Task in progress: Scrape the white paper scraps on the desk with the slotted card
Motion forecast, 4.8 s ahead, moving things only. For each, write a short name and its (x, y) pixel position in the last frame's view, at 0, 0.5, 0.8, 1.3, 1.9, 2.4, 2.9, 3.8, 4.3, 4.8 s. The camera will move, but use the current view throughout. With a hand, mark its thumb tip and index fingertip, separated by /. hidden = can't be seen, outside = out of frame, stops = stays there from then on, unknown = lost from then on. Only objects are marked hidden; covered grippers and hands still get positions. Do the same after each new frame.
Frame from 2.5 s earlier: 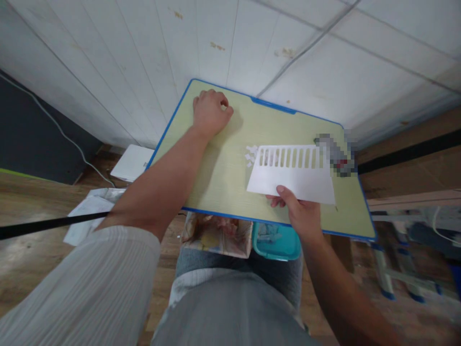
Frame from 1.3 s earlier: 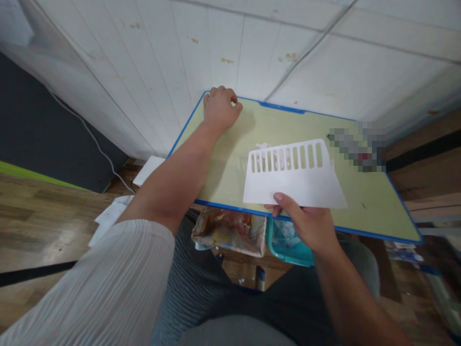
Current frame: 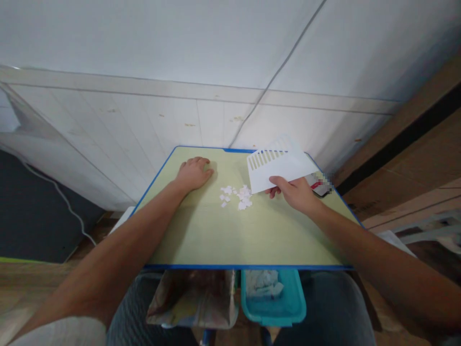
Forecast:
white slotted card: (277, 165) (285, 172) (296, 194) (322, 210) (323, 223) (316, 204) (293, 210) (300, 205) (320, 181) (300, 195)
right hand: (266, 179)/(269, 190) (271, 185)/(280, 204) (281, 204)/(289, 225) (305, 222)/(308, 245) (309, 233)/(317, 243) (300, 218)/(302, 224) (279, 223)/(284, 241) (297, 216)/(301, 201) (307, 199)/(315, 197) unknown

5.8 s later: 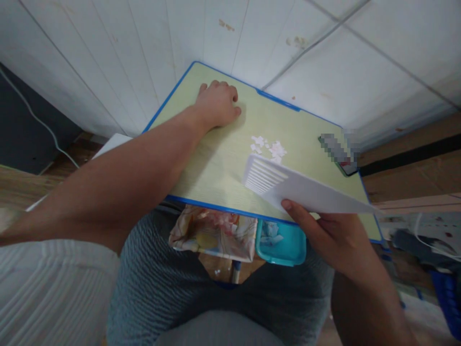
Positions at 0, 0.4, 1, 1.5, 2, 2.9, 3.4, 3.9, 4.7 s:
white slotted card: (299, 189) (305, 228) (350, 140) (337, 149) (349, 189) (352, 181) (346, 198) (337, 196) (324, 186)
left hand: (237, 110)/(238, 104) (236, 108)/(236, 102) (232, 110)/(230, 106) (234, 111)/(234, 106) (231, 109)/(228, 102) (235, 108)/(229, 102) (230, 105)/(227, 101) (215, 119)/(208, 107) (201, 131)/(192, 116)
right hand: (285, 205)/(274, 205) (280, 229)/(261, 221) (317, 151)/(317, 158) (303, 164)/(299, 186) (320, 200)/(321, 217) (325, 191)/(325, 207) (326, 207)/(328, 218) (317, 201)/(317, 211) (313, 190)/(314, 189)

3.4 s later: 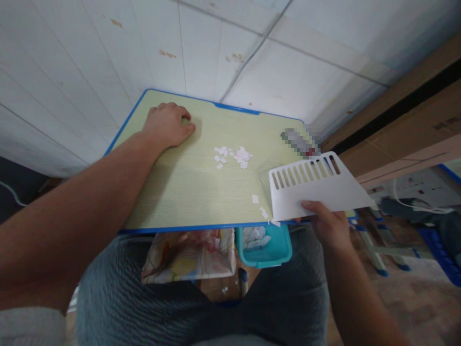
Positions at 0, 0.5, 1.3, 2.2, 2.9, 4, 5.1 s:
white slotted card: (314, 187) (304, 188) (292, 180) (295, 173) (287, 175) (239, 134) (292, 172)
left hand: (192, 124)/(189, 120) (179, 140)/(171, 130) (165, 155)/(154, 142) (163, 156)/(154, 144) (164, 156)/(155, 144) (183, 123)/(179, 116) (184, 122)/(180, 112)
right hand: (299, 200)/(304, 210) (287, 197)/(292, 206) (284, 187)/(286, 185) (278, 181)/(282, 182) (280, 184)/(285, 186) (228, 153)/(235, 165) (275, 190)/(284, 206)

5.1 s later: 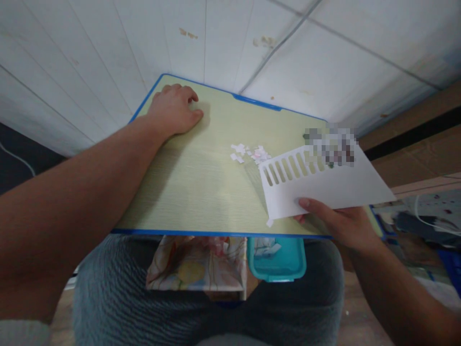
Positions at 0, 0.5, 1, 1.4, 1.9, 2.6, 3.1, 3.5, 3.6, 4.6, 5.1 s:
white slotted card: (320, 181) (317, 174) (291, 165) (292, 165) (279, 200) (274, 145) (269, 123) (289, 121) (285, 122) (259, 159) (262, 170)
left hand: (199, 112)/(195, 101) (199, 111)/(196, 101) (200, 112)/(197, 101) (216, 116)/(203, 98) (205, 113)/(201, 100) (200, 111)/(198, 101) (201, 112)/(199, 100) (201, 111)/(198, 100) (201, 111)/(198, 100) (203, 111)/(200, 99) (205, 111)/(202, 98)
right hand: (297, 199)/(304, 217) (290, 187)/(299, 210) (270, 180)/(281, 195) (270, 185)/(282, 203) (270, 217)/(274, 226) (263, 164)/(275, 168) (249, 149)/(260, 151) (261, 143)/(269, 146) (258, 144)/(267, 147) (238, 184)/(251, 200) (241, 194)/(256, 213)

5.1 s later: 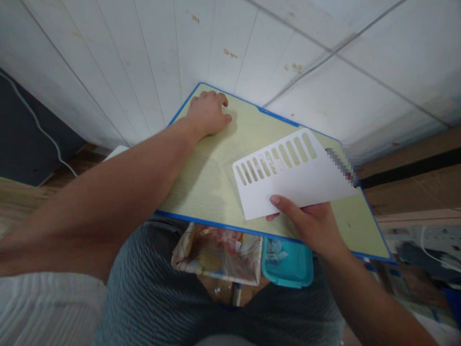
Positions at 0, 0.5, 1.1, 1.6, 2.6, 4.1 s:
white slotted card: (288, 175) (285, 178) (273, 177) (308, 137) (313, 169) hidden
right hand: (267, 194)/(276, 214) (268, 197)/(273, 208) (256, 198)/(263, 207) (281, 155)/(286, 165) (291, 192)/(296, 204) unknown

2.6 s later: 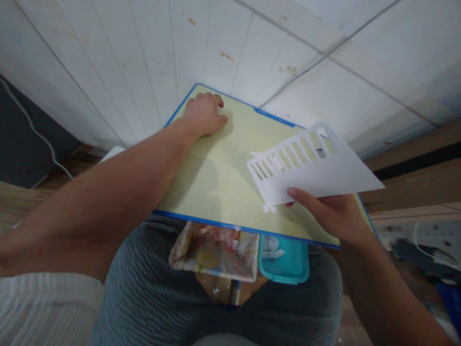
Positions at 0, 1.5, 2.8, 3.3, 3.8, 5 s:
white slotted card: (307, 168) hidden (271, 134) (320, 158) (335, 180) (316, 191)
pile of white paper scraps: (271, 161) (271, 161) (261, 168) (263, 162) stops
left hand: (226, 118)/(223, 108) (236, 119)/(223, 106) (226, 120)/(223, 107) (221, 116)/(219, 108) (217, 115)/(217, 109) (212, 116)/(211, 113)

